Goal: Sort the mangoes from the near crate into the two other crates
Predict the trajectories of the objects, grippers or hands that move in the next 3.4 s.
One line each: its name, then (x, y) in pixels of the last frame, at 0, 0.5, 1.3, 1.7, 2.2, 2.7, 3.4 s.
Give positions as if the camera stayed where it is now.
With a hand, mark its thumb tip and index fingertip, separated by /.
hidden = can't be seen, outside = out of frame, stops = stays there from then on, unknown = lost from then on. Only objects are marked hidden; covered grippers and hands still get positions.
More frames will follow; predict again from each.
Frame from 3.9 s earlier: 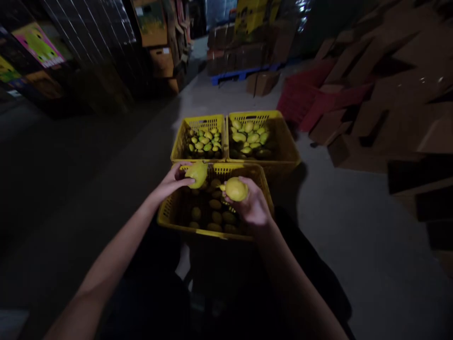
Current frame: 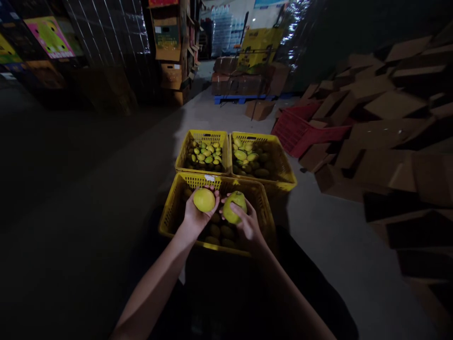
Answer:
green mango: (234, 207) (236, 213) (231, 208) (239, 198) (242, 198) (243, 208) (242, 209)
round yellow mango: (204, 199) (205, 202) (210, 197) (217, 192) (220, 192) (207, 198) (204, 200)
left hand: (202, 189)/(206, 184) (203, 190)/(208, 188) (200, 189)/(218, 198) (225, 200)/(210, 188) (212, 193)/(214, 185) (201, 185)/(216, 191) (201, 193)/(213, 189)
right hand: (229, 203)/(229, 196) (240, 199)/(228, 201) (234, 194)/(225, 201) (228, 201)/(238, 193) (248, 194)/(243, 193) (247, 193)/(237, 197) (245, 196)/(237, 198)

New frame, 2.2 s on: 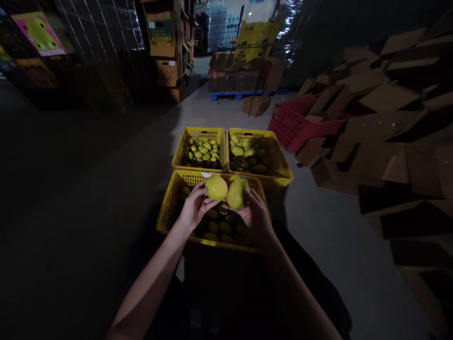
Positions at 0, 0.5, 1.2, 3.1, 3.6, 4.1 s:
green mango: (238, 194) (239, 203) (238, 204) (246, 206) (232, 214) (228, 209)
round yellow mango: (216, 188) (203, 195) (201, 197) hidden hidden hidden
left hand: (207, 189)/(210, 181) (197, 181)/(212, 187) (197, 190)/(209, 186) unknown
right hand: (244, 189)/(238, 189) (243, 188)/(233, 193) (241, 191)/(233, 193) (249, 193)/(245, 196) (229, 202)/(229, 205) (241, 216)/(248, 207)

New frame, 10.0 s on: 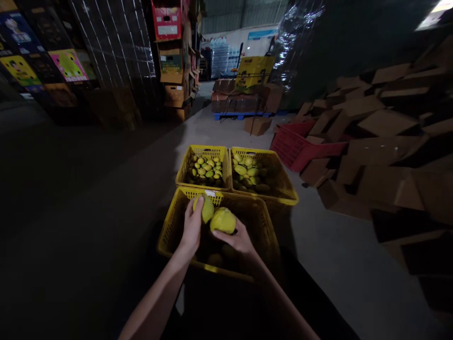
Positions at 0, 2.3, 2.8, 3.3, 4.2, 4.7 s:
smooth yellow-green mango: (204, 209) (200, 275) (218, 305) (217, 208) (215, 202) (211, 188)
large bumpy yellow mango: (223, 222) (230, 309) outside (244, 219) (235, 209) (242, 198)
left hand: (202, 198)/(203, 195) (204, 257)/(212, 269) (214, 287)/(229, 296) (212, 198)/(228, 211) (210, 188)/(223, 206) (220, 198)/(205, 182)
right hand: (213, 233)/(219, 214) (239, 292)/(218, 290) (268, 338)/(240, 323) (250, 206)/(234, 211) (237, 197)/(230, 203) (229, 204)/(250, 190)

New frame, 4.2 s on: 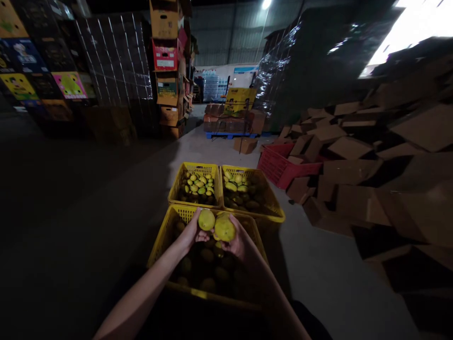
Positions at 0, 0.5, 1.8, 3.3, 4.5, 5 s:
smooth yellow-green mango: (206, 220) (202, 206) (201, 225) (201, 215) (207, 237) (227, 216)
large bumpy yellow mango: (224, 228) (231, 216) (222, 231) (233, 230) hidden (197, 210)
left hand: (201, 206)/(214, 224) (210, 216)/(196, 200) (200, 219)/(206, 221) (197, 205)/(206, 210) unknown
right hand: (227, 216)/(220, 221) (219, 222)/(238, 208) (217, 229)/(217, 223) (239, 218)/(229, 219) (199, 248)/(203, 221) (227, 219)/(231, 211)

